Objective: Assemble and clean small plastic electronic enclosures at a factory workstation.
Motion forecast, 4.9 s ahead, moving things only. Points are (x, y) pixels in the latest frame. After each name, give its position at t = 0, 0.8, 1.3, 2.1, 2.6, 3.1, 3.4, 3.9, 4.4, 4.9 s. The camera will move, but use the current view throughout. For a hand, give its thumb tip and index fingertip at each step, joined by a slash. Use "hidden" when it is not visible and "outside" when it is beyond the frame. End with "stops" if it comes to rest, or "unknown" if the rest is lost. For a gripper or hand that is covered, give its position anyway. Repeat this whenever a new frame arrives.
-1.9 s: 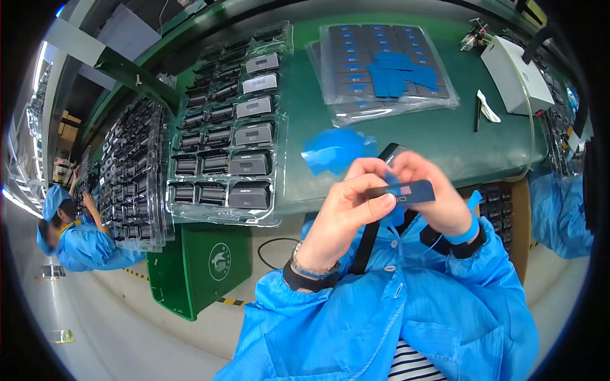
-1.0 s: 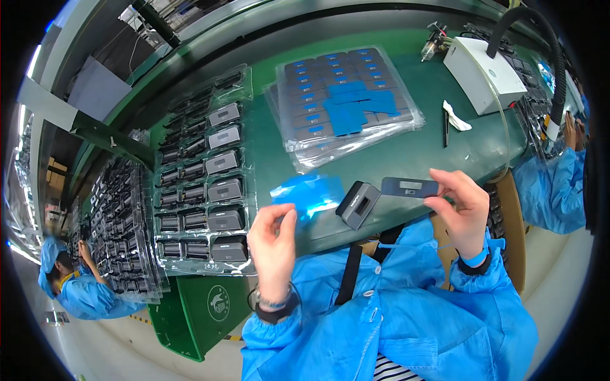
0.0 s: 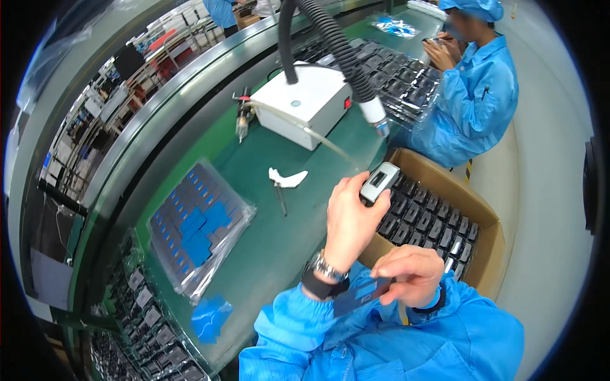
dark gray plastic enclosure: (379, 183) (375, 200) (264, 317) (240, 329) (242, 336) (241, 336) (234, 331) (235, 325) (240, 325) (249, 326)
thin gray faceplate with window: (362, 293) (402, 263) (346, 257) (309, 279) (276, 331) (275, 331) (267, 329) (261, 325) (266, 325) (274, 325)
left hand: (383, 192)/(365, 175) (372, 219)/(354, 196) (295, 329)/(269, 304) (277, 337)/(257, 311) (285, 342)/(264, 316) (284, 339)/(261, 314) (269, 335)/(261, 317) (255, 332)/(249, 316) (264, 336)/(255, 318) (279, 334)/(267, 317)
right hand: (375, 303)/(376, 271) (409, 278)/(409, 245) (361, 276)/(352, 242) (319, 296)/(313, 264) (300, 332)/(277, 319) (297, 329)/(275, 318) (289, 328)/(268, 317) (277, 321)/(276, 314) (279, 322)/(283, 323) (276, 312)/(289, 322)

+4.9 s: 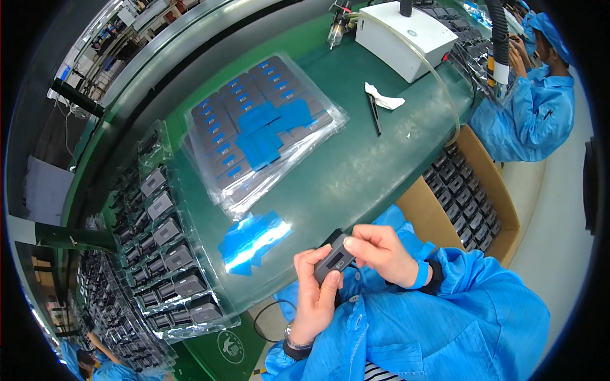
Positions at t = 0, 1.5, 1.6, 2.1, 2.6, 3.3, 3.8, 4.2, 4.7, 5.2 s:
dark gray plastic enclosure: (334, 256) (346, 259) (347, 256) (342, 265) (340, 263) (341, 267) (123, 228) (155, 161) (153, 162) (149, 163)
thin gray faceplate with window: (335, 260) (348, 259) (349, 257) (343, 270) (341, 265) (346, 267) (121, 238) hidden hidden hidden
left hand: (338, 272)/(327, 248) (326, 268)/(327, 247) (334, 267)/(329, 248) (320, 266)/(321, 262) (344, 272)/(322, 255) (335, 286)/(325, 261) (109, 253)/(111, 242) (142, 164)/(146, 169) (147, 152)/(149, 141) (126, 155)/(130, 151)
right hand: (348, 243)/(353, 259) (371, 259)/(364, 262) (366, 254)/(362, 255) (358, 252)/(355, 266) (361, 267)/(351, 262) (364, 263)/(352, 259) (322, 235)/(307, 221) (351, 212)/(343, 202) (350, 208)/(341, 206) (288, 131)/(267, 109)

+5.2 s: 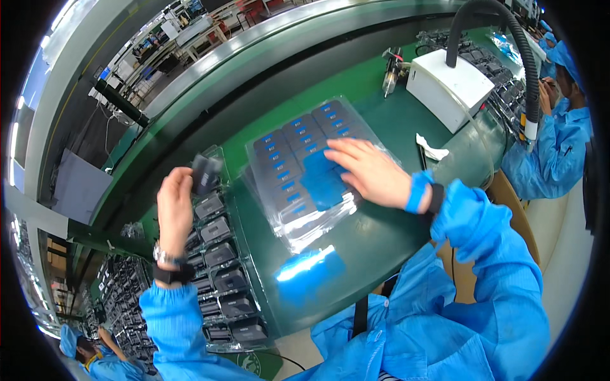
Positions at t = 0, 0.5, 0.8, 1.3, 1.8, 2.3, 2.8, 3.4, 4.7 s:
dark gray plastic enclosure: (206, 174) (360, 243) (361, 245) (365, 250) (365, 250) (370, 247) (451, 207) (510, 165) (395, 288)
thin gray faceplate with window: hidden (332, 153) (386, 229) (396, 303) (431, 266) (419, 237) (470, 226) (527, 219) (492, 219)
gray faceplate with blue backing: hidden (334, 168) (379, 249) (372, 313) (300, 222) (289, 206) stops
left hand: (187, 177)/(190, 174) (345, 229)/(345, 226) (370, 268)/(361, 248) (376, 284)/(380, 295) (285, 199)/(290, 205) (361, 268)/(358, 236) (430, 222)/(427, 193) (503, 174)/(500, 152) (397, 299)/(383, 274)
right hand: (348, 176)/(332, 154) (349, 142)/(348, 135) (405, 230)/(396, 227) (398, 300)/(390, 300) (446, 267)/(448, 260) (438, 238)/(430, 231) (483, 233)/(482, 220) (531, 227)/(532, 224) (498, 225)/(496, 219)

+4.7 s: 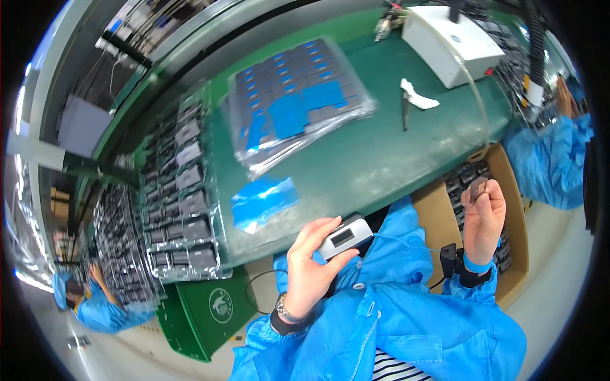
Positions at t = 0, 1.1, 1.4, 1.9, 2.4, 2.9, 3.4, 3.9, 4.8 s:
dark gray plastic enclosure: (344, 237) (305, 238) (306, 238) (304, 240) (304, 239) (305, 233) (306, 231) (311, 235) (311, 237)
thin gray faceplate with window: (478, 190) (420, 185) (332, 244) (319, 246) (315, 245) (315, 240) (314, 235) (317, 239) (319, 240)
left hand: (351, 254)/(338, 221) (327, 255)/(309, 221) (329, 253)/(311, 222) (329, 253)/(310, 224) (328, 250)/(309, 223) (322, 247)/(310, 221) (318, 243)/(308, 217) (322, 248)/(312, 222) (320, 246)/(309, 217)
right hand: (483, 198)/(482, 191) (429, 193)/(432, 186) (353, 238)/(356, 230) (334, 235)/(338, 232) (330, 235)/(335, 231) (328, 231)/(332, 226) (334, 219)/(330, 205) (328, 221)/(330, 233) (337, 238)/(336, 237)

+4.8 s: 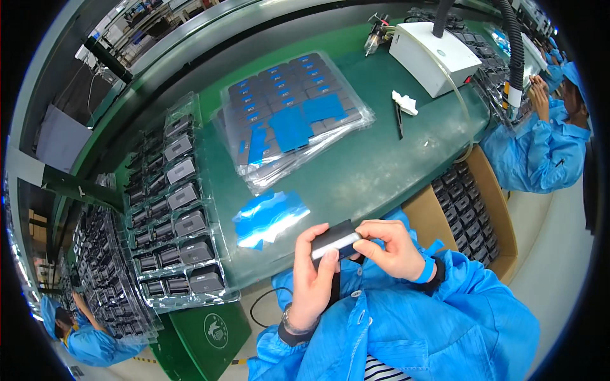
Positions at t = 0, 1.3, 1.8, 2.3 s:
dark gray plastic enclosure: (335, 243) (345, 238) (346, 233) (342, 239)
thin gray faceplate with window: (337, 247) (346, 241) (347, 236) (344, 247)
left hand: (339, 252)/(324, 225) (341, 259)/(336, 224) (334, 243)/(326, 221) (327, 251)/(318, 243)
right hand: (355, 243)/(352, 242) (366, 225)/(358, 237) (367, 229)/(358, 236) (345, 245)/(343, 237)

